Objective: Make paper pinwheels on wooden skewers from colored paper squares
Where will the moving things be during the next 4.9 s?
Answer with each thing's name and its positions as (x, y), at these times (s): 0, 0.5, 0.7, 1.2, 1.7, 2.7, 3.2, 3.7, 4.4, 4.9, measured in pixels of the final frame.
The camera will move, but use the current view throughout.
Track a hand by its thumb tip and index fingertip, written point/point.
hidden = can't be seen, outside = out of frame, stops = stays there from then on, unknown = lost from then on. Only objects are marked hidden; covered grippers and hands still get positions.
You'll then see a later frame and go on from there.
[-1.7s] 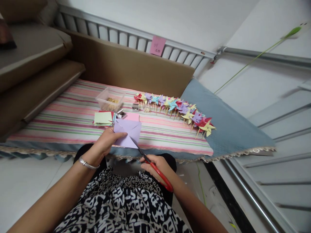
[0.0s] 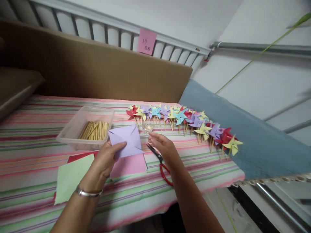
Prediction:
purple paper square (pinwheel): (126, 141) (133, 145) (139, 142) (135, 140) (127, 139) (125, 138) (127, 141) (129, 139) (127, 144) (132, 145)
left hand: (128, 141)/(127, 136) (134, 144)/(134, 142) (138, 147)/(138, 148) (130, 142)/(132, 133) (124, 135)/(126, 131) (125, 139)/(122, 139) (128, 141)/(126, 140) (135, 145)/(130, 140) (129, 145)/(125, 139) (135, 146)/(132, 141)
right hand: (151, 139)/(149, 134) (142, 131)/(143, 125) (144, 138)/(145, 124) (140, 138)/(139, 140) (136, 146)/(130, 148) (128, 147)/(129, 148) (130, 145)/(130, 146) (132, 143)/(133, 146) (135, 142)/(138, 131) (134, 144)/(136, 135)

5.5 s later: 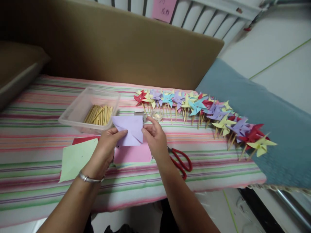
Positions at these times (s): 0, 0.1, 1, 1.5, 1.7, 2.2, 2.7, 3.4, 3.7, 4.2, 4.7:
purple paper square (pinwheel): (129, 130) (124, 128) (131, 130) (132, 132) (129, 132) (129, 132) (130, 132) (132, 133) (140, 147) (142, 150) (143, 137)
left hand: (130, 130)/(128, 131) (126, 129)/(124, 130) (131, 133)/(130, 135) (133, 134)/(132, 135) (130, 132)/(129, 133) (132, 132)/(131, 134) (135, 134)/(134, 135) (134, 136)/(133, 136) (140, 151)/(141, 151) (139, 153)/(140, 154) (136, 135)/(135, 130)
right hand: (143, 129)/(146, 117) (143, 131)/(142, 120) (133, 137)/(133, 137) (135, 134)/(135, 137) (139, 134)/(135, 134) (134, 138)/(133, 139) (135, 136)/(137, 139) (142, 131)/(144, 124) (143, 145)/(139, 139) (141, 151)/(144, 149) (143, 137)/(142, 136)

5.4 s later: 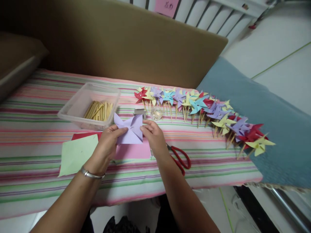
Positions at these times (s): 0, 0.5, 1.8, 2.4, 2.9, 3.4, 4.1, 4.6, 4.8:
purple paper square (pinwheel): (130, 129) (126, 128) (131, 132) (139, 137) (137, 132) (129, 130) (125, 129) (129, 133) (129, 133)
left hand: (131, 128)/(128, 128) (128, 128)/(126, 127) (135, 135)/(134, 134) (138, 138)/(136, 137) (140, 133)/(138, 129) (130, 129)/(128, 128) (127, 129)/(126, 129) (132, 133)/(132, 131) (132, 133)/(132, 131)
right hand: (140, 127)/(140, 122) (133, 137)/(131, 138) (138, 131)/(139, 127) (141, 140)/(136, 126) (139, 131)/(142, 120) (138, 134)/(139, 120) (136, 138)/(130, 138) (133, 135)/(134, 137) (134, 134)/(135, 137)

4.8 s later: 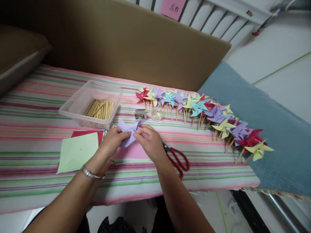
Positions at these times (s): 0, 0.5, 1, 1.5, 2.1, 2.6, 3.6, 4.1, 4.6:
purple paper square (pinwheel): (130, 132) (131, 134) (130, 132) (132, 132) (79, 101) (54, 99) (55, 97) (50, 99) (58, 101)
left hand: (133, 133)/(133, 131) (136, 133)/(134, 132) (134, 131)/(131, 131) (136, 134)/(133, 133) (84, 107)/(78, 102) (60, 102)/(53, 103) (60, 101)/(58, 103) (52, 102)/(55, 104) (59, 104)/(60, 105)
right hand: (135, 134)/(136, 137) (136, 134)/(138, 137) (141, 127)/(141, 126) (134, 135)/(136, 136) (149, 121)/(145, 121) (136, 118)/(139, 116) (130, 128)/(129, 130) (117, 133)/(116, 132) (118, 136)/(118, 133)

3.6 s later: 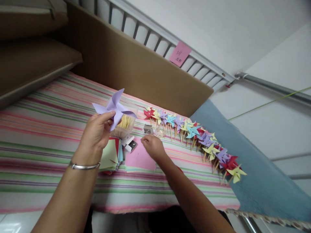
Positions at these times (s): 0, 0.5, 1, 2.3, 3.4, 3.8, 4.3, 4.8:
purple paper square (pinwheel): (114, 109) (113, 110) (117, 112) (123, 117) (132, 120) (137, 123) (139, 123) (143, 130)
left hand: (117, 112)/(113, 113) (116, 113)/(112, 113) (120, 115)/(115, 114) (126, 118)/(122, 118) (134, 122)/(127, 124) (140, 125)/(135, 125) (142, 126)/(137, 126) (147, 131)/(143, 130)
right hand: (143, 139)/(141, 141) (131, 142)/(129, 141) (131, 145)/(129, 142) (129, 144)/(129, 145) (147, 150)/(141, 149) (147, 151)/(142, 149) (150, 154)/(148, 157) (153, 152)/(151, 155)

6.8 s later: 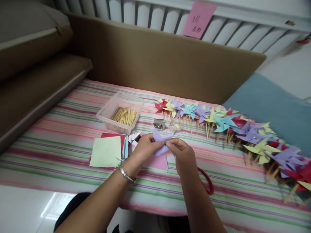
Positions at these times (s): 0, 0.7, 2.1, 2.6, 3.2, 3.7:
purple paper square (pinwheel): (162, 141) (162, 144) (110, 106) (81, 100) (70, 99) (55, 101)
left hand: (168, 143)/(166, 140) (169, 145)/(166, 142) (117, 108)/(109, 118) (90, 102)/(80, 115) (79, 101)/(71, 113) (63, 100)/(59, 108)
right hand: (166, 143)/(167, 144) (166, 144)/(168, 144) (154, 149)/(151, 151) (153, 147)/(149, 151) (143, 134)/(140, 137) (111, 118)/(112, 118)

